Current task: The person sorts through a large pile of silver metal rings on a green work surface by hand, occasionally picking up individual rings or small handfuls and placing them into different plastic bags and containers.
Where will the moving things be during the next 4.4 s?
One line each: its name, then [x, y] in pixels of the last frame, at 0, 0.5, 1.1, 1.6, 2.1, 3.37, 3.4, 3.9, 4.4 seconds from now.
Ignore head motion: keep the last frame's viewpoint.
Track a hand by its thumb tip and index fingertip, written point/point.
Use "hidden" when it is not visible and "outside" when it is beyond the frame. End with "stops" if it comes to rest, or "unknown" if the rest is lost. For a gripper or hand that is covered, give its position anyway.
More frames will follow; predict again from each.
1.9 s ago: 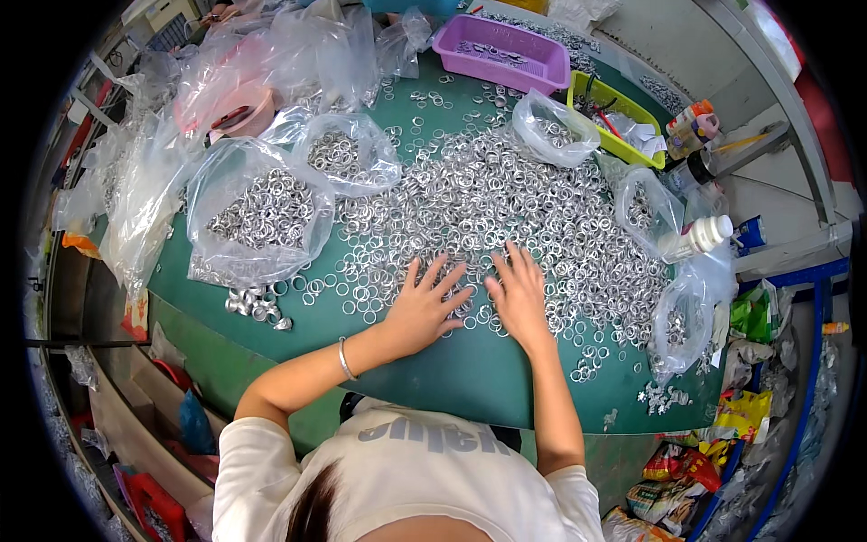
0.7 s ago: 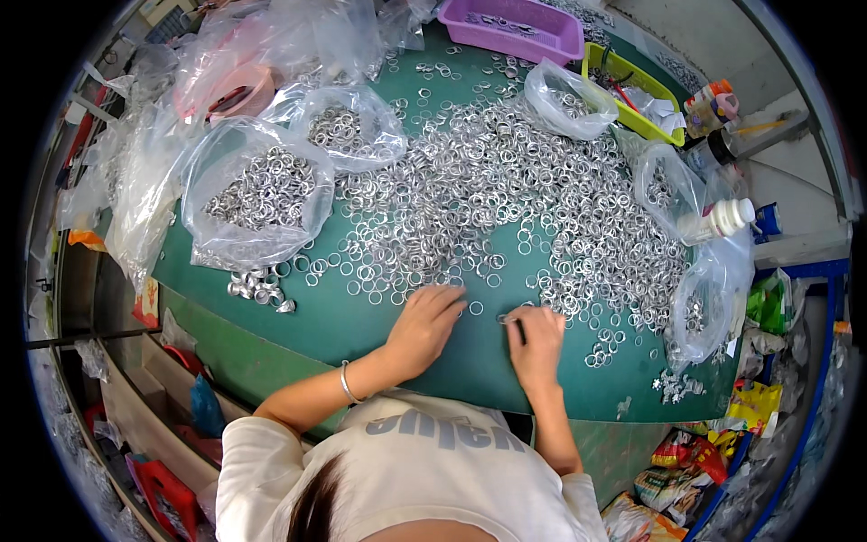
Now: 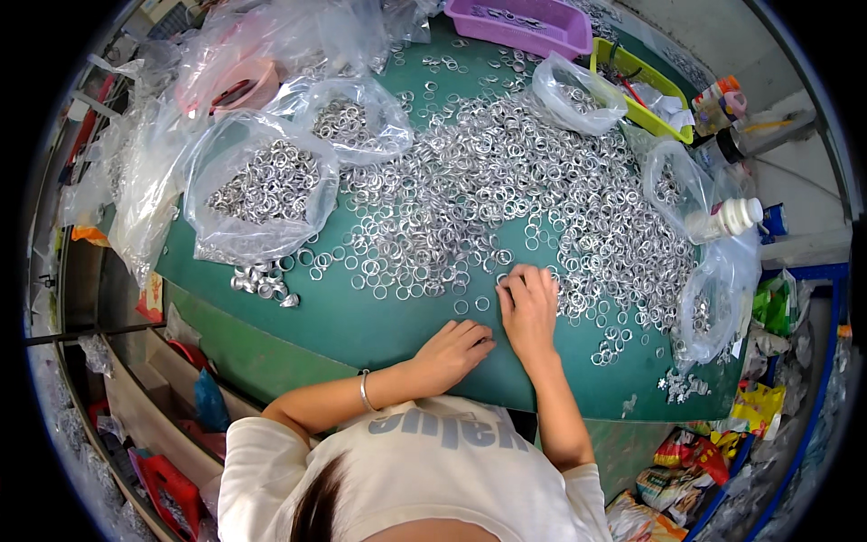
small silver ring: hidden hidden hidden hidden [476, 317] [188, 427] [181, 421] [116, 467] hidden
left hand: [476, 358]/[493, 342] [467, 362]/[482, 346] [468, 356]/[487, 333] [477, 361]/[490, 333] [477, 325]/[491, 317] [184, 437]/[177, 408] [179, 430]/[175, 404] [117, 473]/[116, 465] unknown
right hand: [503, 287]/[506, 279] [489, 274]/[495, 252] [512, 268]/[516, 258] [501, 270]/[507, 258] [480, 334]/[476, 315] [450, 350]/[441, 345] [449, 348]/[440, 344] [419, 363]/[407, 361] [384, 374]/[374, 371]

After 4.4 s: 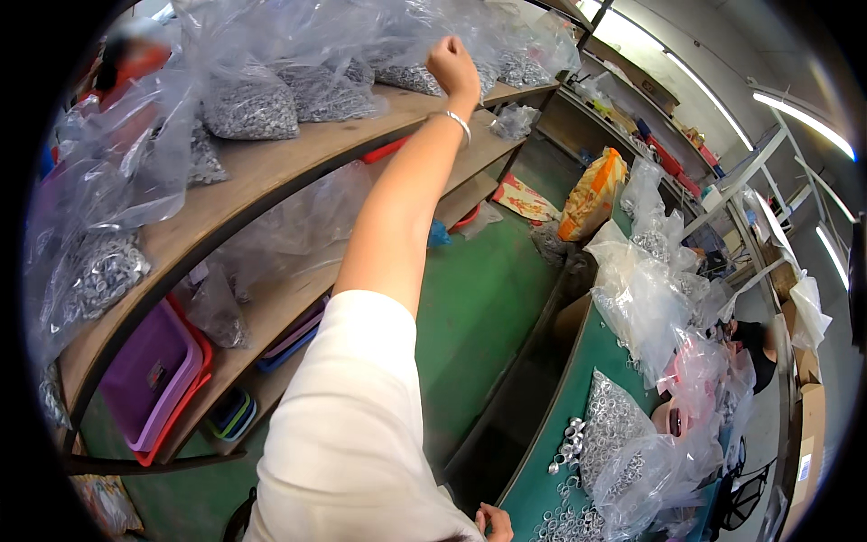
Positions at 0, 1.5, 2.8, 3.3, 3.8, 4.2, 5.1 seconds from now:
left hand: [457, 41]/[457, 46] outside outside [529, 517]/[534, 531] [534, 535]/[550, 540] [542, 525]/[558, 530] outside
right hand: [479, 513]/[483, 506] outside outside outside outside outside outside

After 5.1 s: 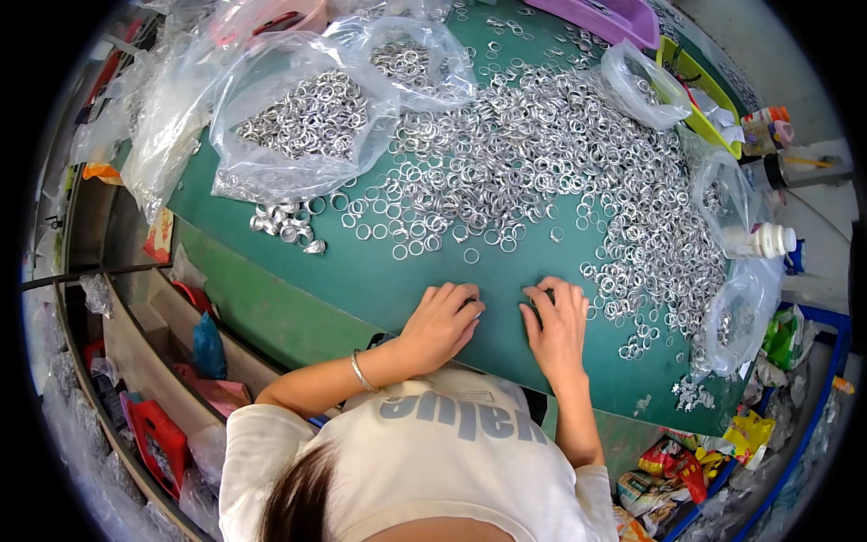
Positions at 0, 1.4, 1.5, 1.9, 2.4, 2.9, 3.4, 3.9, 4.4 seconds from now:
left hand: [472, 325]/[485, 307] [472, 301]/[482, 268] [466, 290]/[475, 259] [449, 276]/[452, 257] [434, 256]/[443, 232] [470, 239]/[474, 223] [472, 289]/[483, 280] [484, 250]/[489, 235] [471, 254]/[473, 245]
right hand: [533, 307]/[536, 292] [519, 257]/[526, 236] [515, 286]/[517, 270] [528, 241]/[530, 234] [526, 245]/[533, 235] [536, 261]/[542, 258] [523, 241]/[526, 232] [526, 249]/[531, 241] [530, 289]/[534, 273]

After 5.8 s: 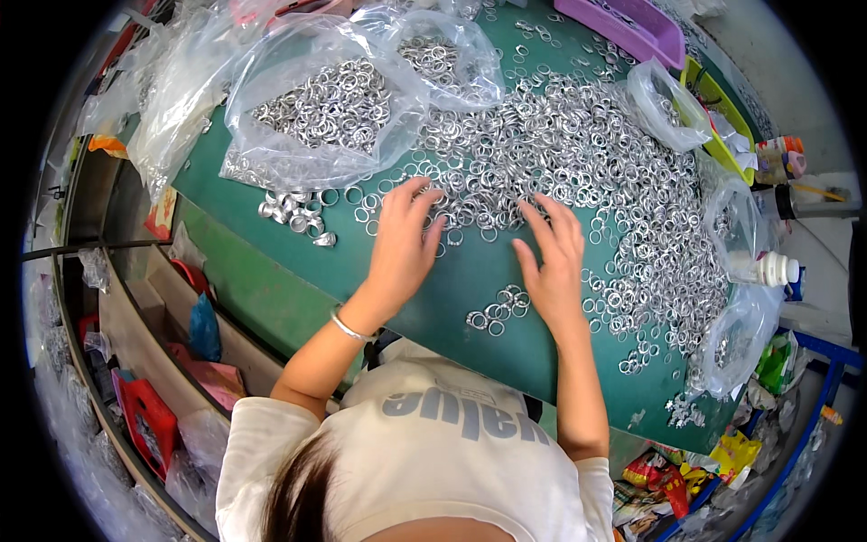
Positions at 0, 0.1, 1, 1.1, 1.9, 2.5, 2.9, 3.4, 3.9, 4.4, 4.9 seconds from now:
small bunch of silver rings: [497, 310] [497, 310] [497, 310] [497, 310] [497, 310] [501, 307] [513, 320] [522, 324] [523, 323] [523, 331] [524, 323]
left hand: [439, 220]/[442, 193] [453, 233]/[461, 204] [466, 241]/[470, 229] [465, 244]/[469, 233] [472, 279]/[488, 268] [476, 300]/[493, 284] [498, 313]/[520, 303] [514, 318]/[532, 305] [513, 313]/[533, 295] [510, 336]/[531, 324] [515, 314]/[533, 292]
right hand: [522, 240]/[525, 210] [510, 236]/[510, 205] [570, 263]/[584, 250] [555, 255]/[572, 238] [536, 261]/[541, 251] [553, 291]/[553, 276] [570, 284]/[579, 273] [573, 260]/[585, 248] [553, 284]/[557, 277] [584, 280]/[595, 270] [530, 322]/[536, 309]

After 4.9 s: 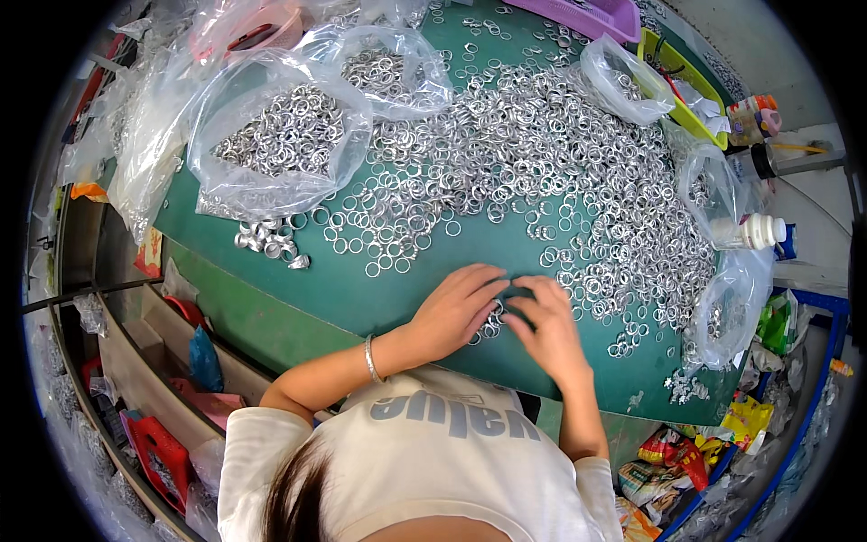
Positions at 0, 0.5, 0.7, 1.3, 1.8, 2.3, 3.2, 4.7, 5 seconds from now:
tangled silver rings: hidden hidden hidden [544, 271] [537, 267] [511, 295] [514, 294] hidden hidden
left hand: [492, 311]/[508, 288] [496, 321]/[514, 302] [495, 313]/[513, 296] [500, 320]/[521, 298] [498, 313]/[514, 284] [499, 303]/[510, 283] [492, 297]/[504, 268] [496, 269]/[509, 258] [494, 318]/[513, 305]
right hand: [509, 318]/[513, 304] [550, 275]/[557, 273] [545, 272]/[556, 262] [537, 265]/[543, 249] [541, 270]/[539, 262] [509, 304]/[513, 291] [518, 302]/[521, 284] [519, 287]/[525, 270] [521, 268]/[524, 255]

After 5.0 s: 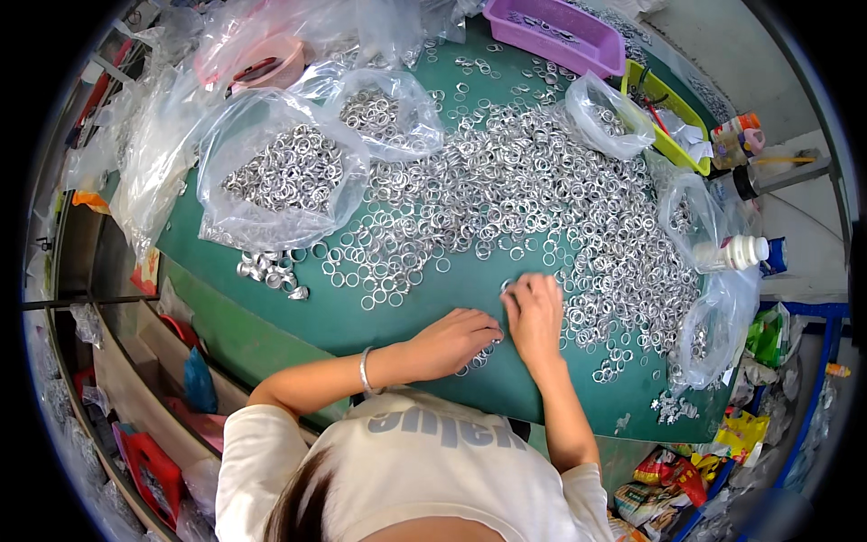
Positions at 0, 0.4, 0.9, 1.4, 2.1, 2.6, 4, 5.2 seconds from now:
left hand: [481, 349]/[499, 336] [465, 295]/[496, 264] [462, 319]/[495, 293] [473, 340]/[501, 316] [436, 248]/[449, 221] [440, 255]/[451, 231] [466, 301]/[481, 284] [469, 329]/[491, 318]
right hand: [507, 300]/[510, 288] [504, 300]/[505, 284] [500, 322]/[501, 301] [519, 298]/[522, 279] [507, 265]/[509, 257] [546, 265]/[546, 264] [516, 269]/[522, 263] [524, 307]/[521, 294]

